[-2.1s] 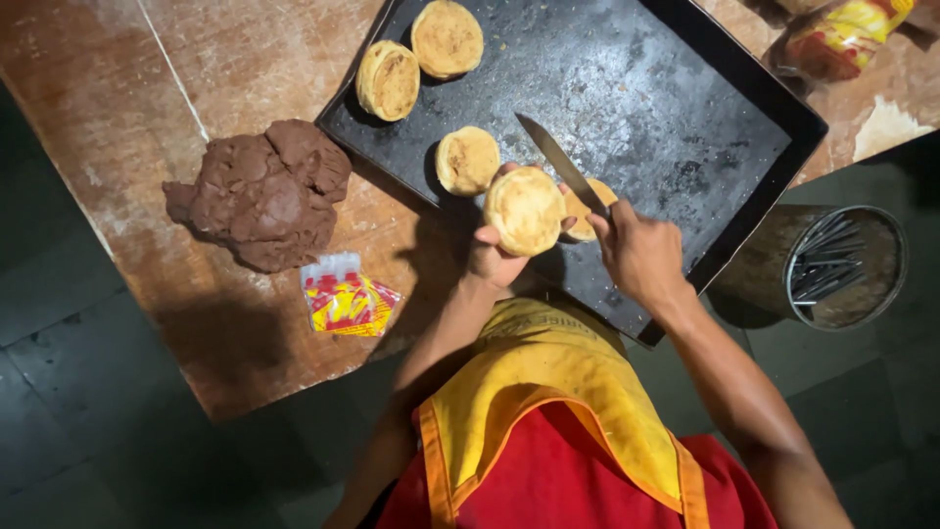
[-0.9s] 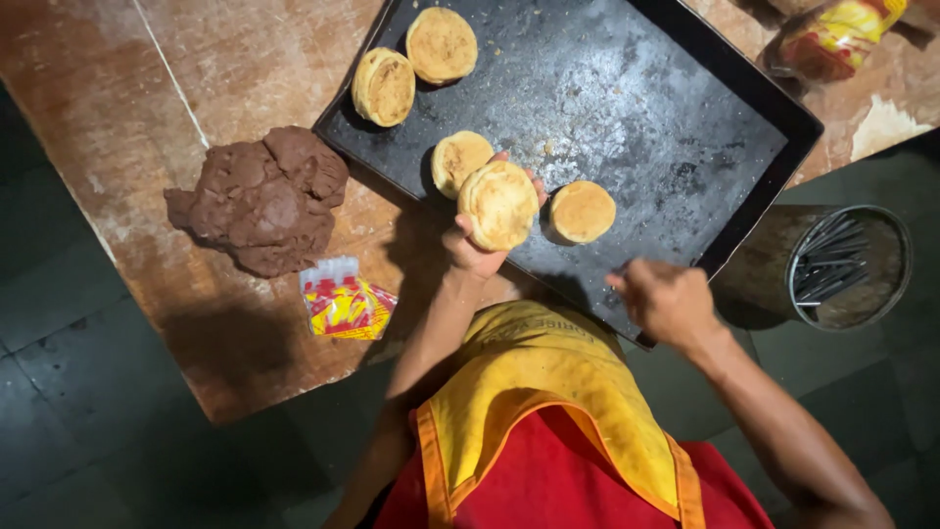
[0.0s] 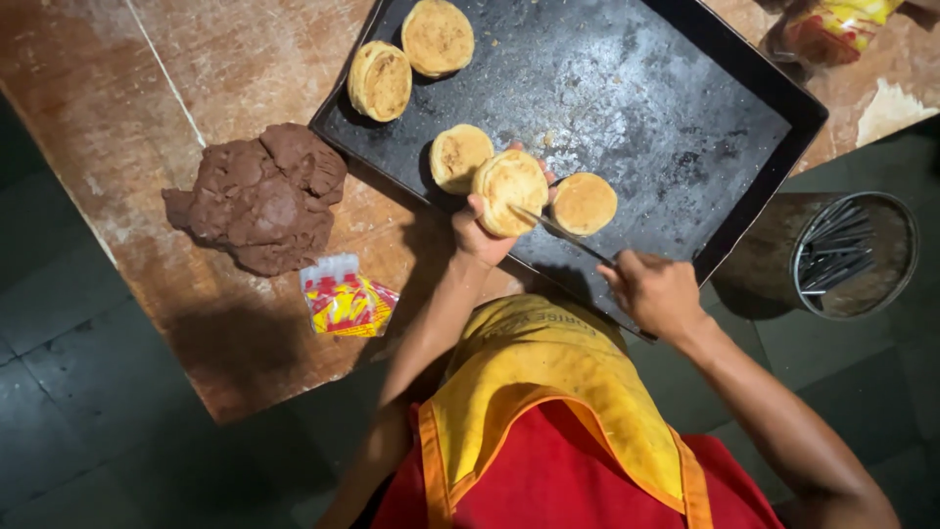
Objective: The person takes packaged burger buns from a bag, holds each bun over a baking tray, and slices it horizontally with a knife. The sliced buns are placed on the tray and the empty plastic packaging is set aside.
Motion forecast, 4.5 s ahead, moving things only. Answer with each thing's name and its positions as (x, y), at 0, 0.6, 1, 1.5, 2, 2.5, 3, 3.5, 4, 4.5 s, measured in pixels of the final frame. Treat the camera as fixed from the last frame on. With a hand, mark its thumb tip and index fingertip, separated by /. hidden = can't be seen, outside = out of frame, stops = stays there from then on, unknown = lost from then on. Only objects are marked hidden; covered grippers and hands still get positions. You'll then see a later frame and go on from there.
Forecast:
black-handled kitchen knife: (573, 240) (581, 230) (585, 232) (595, 244) (565, 265) (590, 219) (610, 191) stops
round golden burger bun: (510, 193) (500, 182) (497, 184) (491, 193) (495, 196) (501, 200) (533, 215) (555, 271) (550, 250) (550, 237)
clear plastic bag with red and yellow print: hidden hidden hidden hidden hidden hidden hidden hidden (335, 277) (319, 288)
left hand: (468, 205)/(517, 149) (458, 203)/(497, 138) (460, 202)/(498, 147) (479, 229)/(477, 143) (486, 230)/(486, 145) (492, 236)/(494, 150) (508, 221)/(538, 176) (539, 249)/(548, 222) (376, 282)/(336, 279) (325, 279)/(322, 280)
right hand: (604, 262)/(636, 269) (603, 267)/(630, 273) (611, 267)/(639, 272) (615, 274)/(647, 281) (588, 288)/(618, 293) (603, 267)/(630, 280) (620, 229)/(631, 233) (549, 267)/(552, 214) (554, 239)/(564, 222) (557, 230)/(569, 213)

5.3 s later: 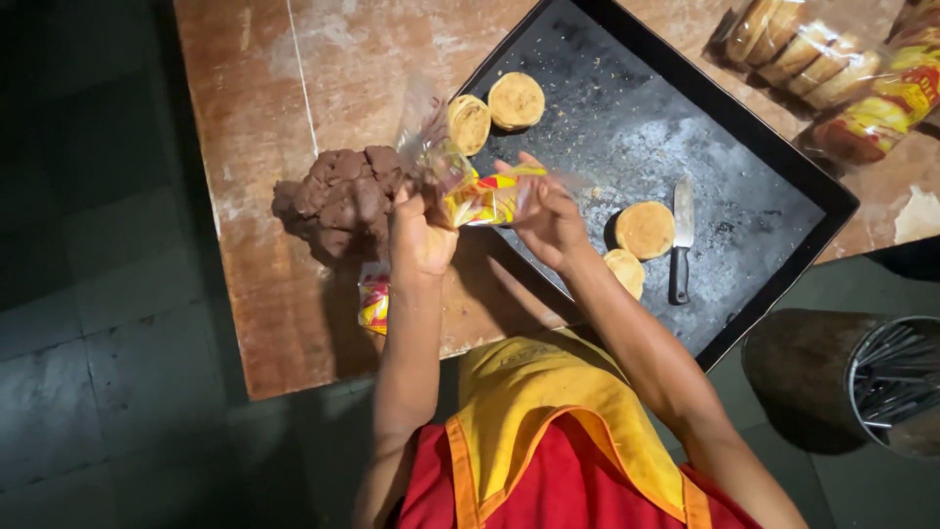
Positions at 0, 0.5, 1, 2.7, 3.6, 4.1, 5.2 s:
round golden burger bun: (623, 273) (623, 273) (623, 273) (632, 258) (559, 236) (539, 262) (467, 265)
clear plastic bag with red and yellow print: (473, 194) (486, 216) (552, 248) (433, 132) (515, 194) (505, 237) (481, 298)
left hand: (427, 189)/(421, 170) (493, 253)/(430, 208) (513, 210)/(520, 217) (395, 146)/(375, 136) (540, 251)/(544, 250) (578, 298)/(575, 299) (508, 325)/(504, 322)
right hand: (543, 187)/(520, 155) (535, 215)/(558, 220) (535, 241)/(556, 200) (659, 244)/(613, 217) (574, 231)/(542, 213) (514, 261)/(509, 238) (686, 276)/(723, 265)

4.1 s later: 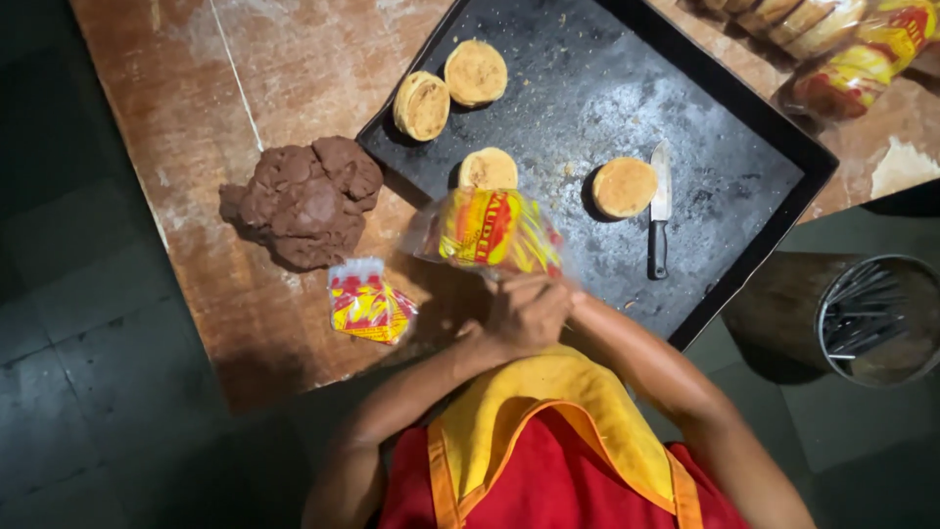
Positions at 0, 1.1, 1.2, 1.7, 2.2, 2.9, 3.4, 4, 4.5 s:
black-handled kitchen knife: (660, 210) (677, 217) (678, 213) (662, 171) (524, 184) (569, 228) (539, 277) (581, 258) (603, 306)
round golden burger bun: (521, 253) (454, 277) (463, 277) (467, 291) stops
round golden burger bun: (421, 106) (421, 106) (421, 106) (457, 108) (460, 172) (480, 234) (487, 240) (489, 248) (469, 252)
clear plastic bag with red and yellow print: (488, 232) (472, 312) (480, 317) (532, 340) stops
left hand: (567, 294)/(563, 295) (498, 329)/(493, 325) (491, 310)/(493, 307) (460, 122)/(446, 92) (421, 185)/(455, 157) (445, 252)/(491, 193) (458, 258)/(503, 195) (493, 279)/(508, 205) (531, 296)/(491, 218)
right hand: (494, 250)/(488, 227) (664, 254)/(700, 241) (673, 251)/(694, 245) (632, 224)/(636, 227) (543, 233)/(549, 208) (589, 273)/(594, 262) (584, 289)/(586, 269) (621, 284)/(624, 260) (640, 338)/(638, 309)

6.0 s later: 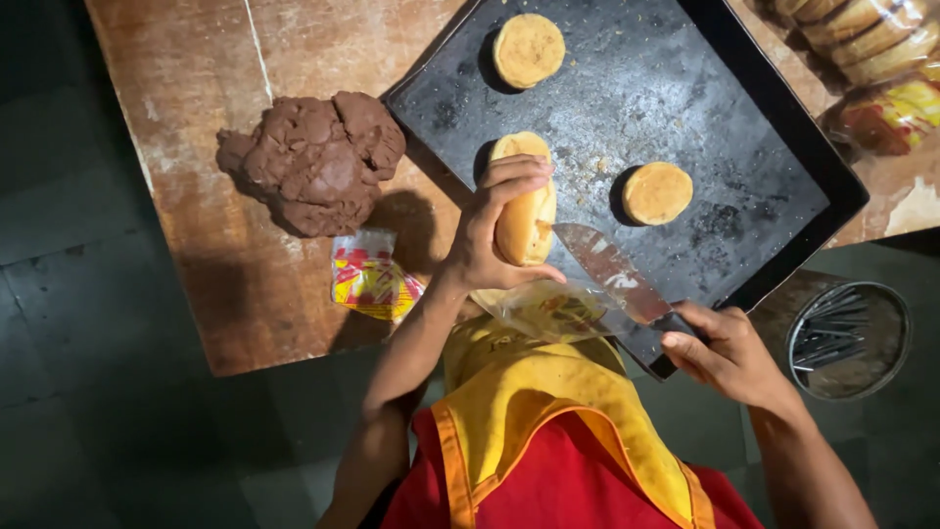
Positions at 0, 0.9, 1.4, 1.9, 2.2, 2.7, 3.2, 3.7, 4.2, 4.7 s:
black-handled kitchen knife: (624, 285) (622, 298) (624, 305) (653, 193) (693, 186) (711, 167) (567, 241) (583, 228) (600, 235) (607, 222)
round golden burger bun: (526, 219) (531, 234) (566, 234) (566, 243) (568, 245) (552, 228) (516, 198) (535, 204) (546, 216) (542, 217)
left hand: (571, 279)/(541, 179) (567, 283)/(552, 205) (580, 271)/(587, 209) (587, 274)/(592, 217) (585, 268)/(591, 217) (584, 274)/(569, 196) (476, 226)/(508, 139) (473, 177)/(552, 156) (511, 169)/(567, 170) (519, 169)/(570, 179)
right hand: (665, 336)/(665, 342) (668, 347)/(669, 356) (676, 347)/(669, 353) (593, 262)/(619, 234) (603, 249)/(620, 238) (623, 251)/(653, 246) (612, 293)/(609, 255) (619, 269)/(628, 251) (644, 234)/(653, 236) (645, 239)/(654, 239)

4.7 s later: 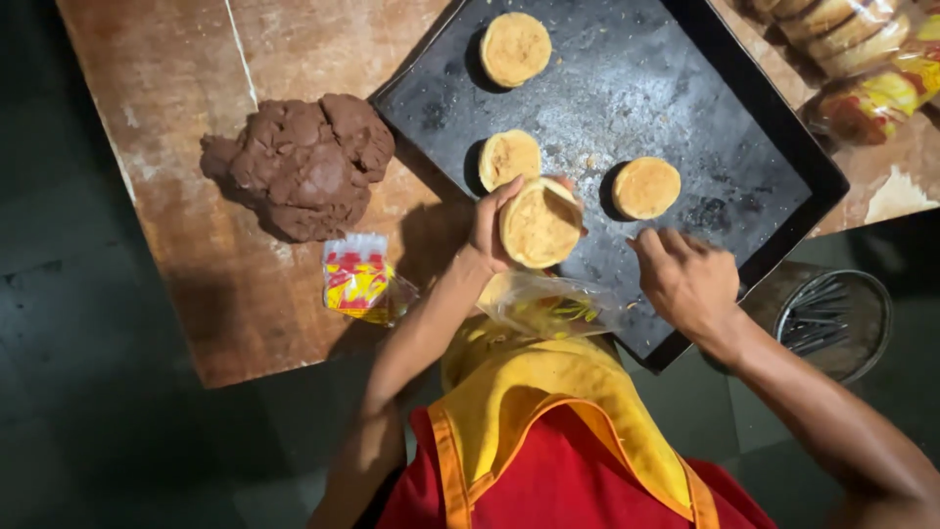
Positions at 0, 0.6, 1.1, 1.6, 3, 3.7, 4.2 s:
black-handled kitchen knife: (605, 228) (613, 219) (578, 244) (582, 201) (583, 191) (597, 194) (560, 252)
round golden burger bun: (540, 222) (545, 214) (547, 196) (543, 173) (541, 171) (543, 183) (533, 181)
left hand: (519, 174)/(569, 184) (522, 168)/(569, 175) (525, 154)/(570, 161) (510, 141)/(556, 132) (510, 136)/(553, 128) (522, 141)/(561, 145) (512, 137)/(555, 144)
right hand: (641, 246)/(651, 245) (634, 259)/(636, 250) (609, 246)/(617, 247) (608, 236)/(613, 236) (591, 232)/(597, 235) (616, 237)/(616, 228) (603, 258)/(603, 250)

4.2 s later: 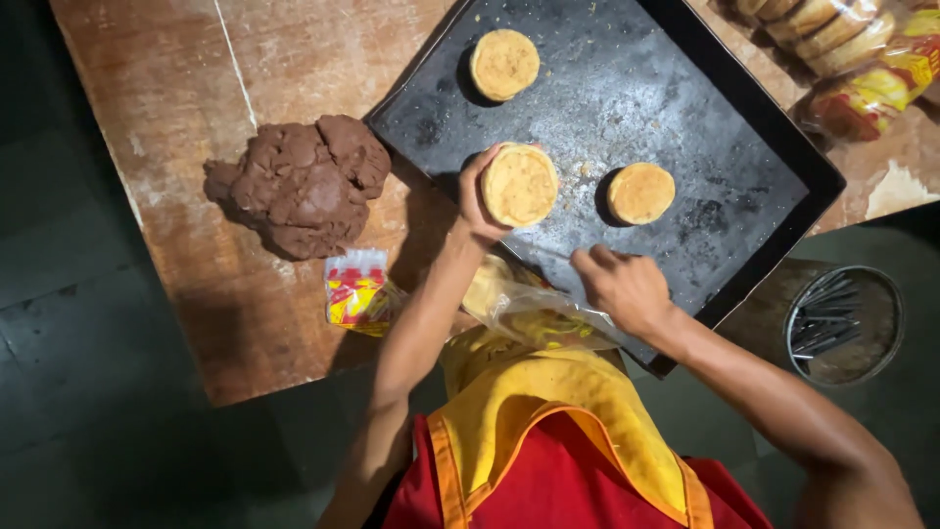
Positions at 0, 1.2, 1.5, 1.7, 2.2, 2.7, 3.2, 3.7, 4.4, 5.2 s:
black-handled kitchen knife: (551, 254) (546, 249) (559, 223) (590, 192) (587, 210) (574, 205) (581, 193) (550, 235) (563, 185) (554, 219)
round golden burger bun: (519, 185) (513, 174) (508, 178) (504, 179) (506, 185) (508, 187) (516, 192) (508, 182) (525, 173) (532, 202)
left hand: (495, 144)/(538, 147) (475, 142)/(523, 133) (450, 170)/(517, 135) (460, 175)/(513, 138) (466, 175)/(515, 144) (472, 178)/(516, 146) (482, 182)/(525, 152) (470, 169)/(519, 141) (463, 158)/(514, 131) (498, 156)/(551, 155)
right hand: (594, 258)/(592, 250) (587, 262)/(589, 257) (595, 245)/(608, 245) (606, 236)/(616, 236) (596, 242)/(611, 245) (586, 237)/(601, 239) (591, 232)/(609, 234) (588, 246)/(601, 246) (585, 212)/(604, 213) (598, 224)/(616, 223)

